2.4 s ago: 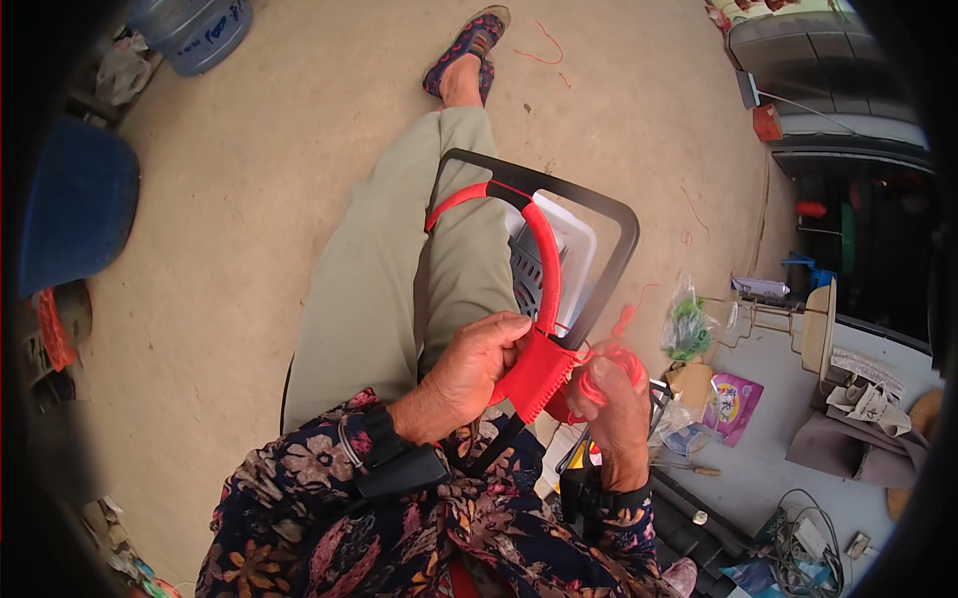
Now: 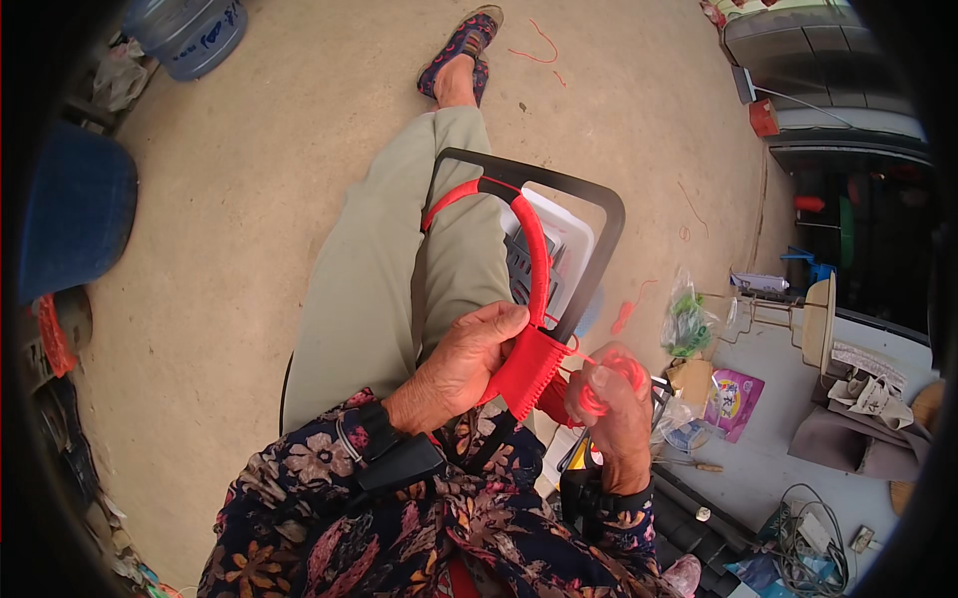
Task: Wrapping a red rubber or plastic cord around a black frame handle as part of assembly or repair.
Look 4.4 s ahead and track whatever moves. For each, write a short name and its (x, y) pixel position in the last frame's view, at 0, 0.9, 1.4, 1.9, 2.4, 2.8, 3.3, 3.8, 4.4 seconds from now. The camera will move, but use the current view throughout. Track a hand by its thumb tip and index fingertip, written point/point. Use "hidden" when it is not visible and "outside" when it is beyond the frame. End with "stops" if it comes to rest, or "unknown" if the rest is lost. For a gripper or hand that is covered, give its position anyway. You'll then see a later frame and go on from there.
black frame with red-wrapped ring: (539, 287) (517, 286) (448, 278) (429, 265) (430, 256) (434, 256) (411, 258) (413, 253) (460, 254)
bundle of red cord: (603, 386) (595, 365) (565, 402) (509, 442) (493, 439) (524, 431) (521, 349) (513, 356) (572, 372)
left hand: (523, 306)/(538, 320) (499, 306)/(519, 303) (447, 307)/(459, 308) (430, 308)/(449, 314) (425, 314)/(444, 313) (429, 310)/(444, 320) (415, 309)/(427, 315) (410, 319)/(424, 317) (440, 312)/(471, 322)
right hand: (599, 368)/(595, 376) (611, 338)/(593, 345) (546, 406)/(537, 399) (467, 454)/(490, 426) (454, 447)/(478, 420) (483, 441)/(508, 416) (504, 344)/(497, 319) (482, 355)/(484, 324) (543, 380)/(544, 363)

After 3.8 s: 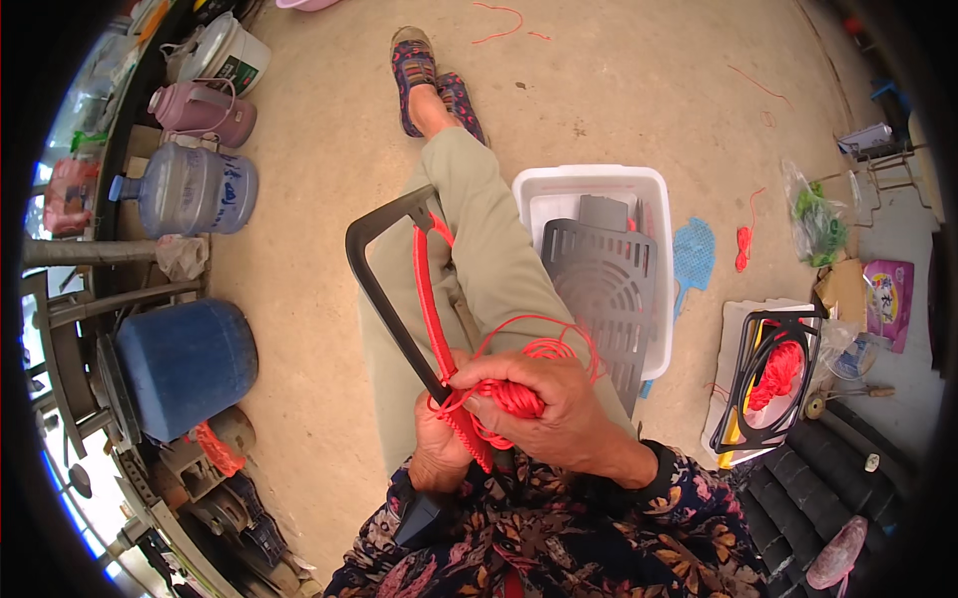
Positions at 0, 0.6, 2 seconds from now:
black frame with red-wrapped ring: (424, 314) (438, 310) (527, 293)
bundle of red cord: (512, 399) (570, 410) (629, 349)
left hand: (441, 374)/(459, 366) (438, 372)/(474, 370) (523, 335)/(562, 346)
right hand: (474, 408)/(464, 379) (525, 430)/(531, 407) (624, 295)/(629, 333)

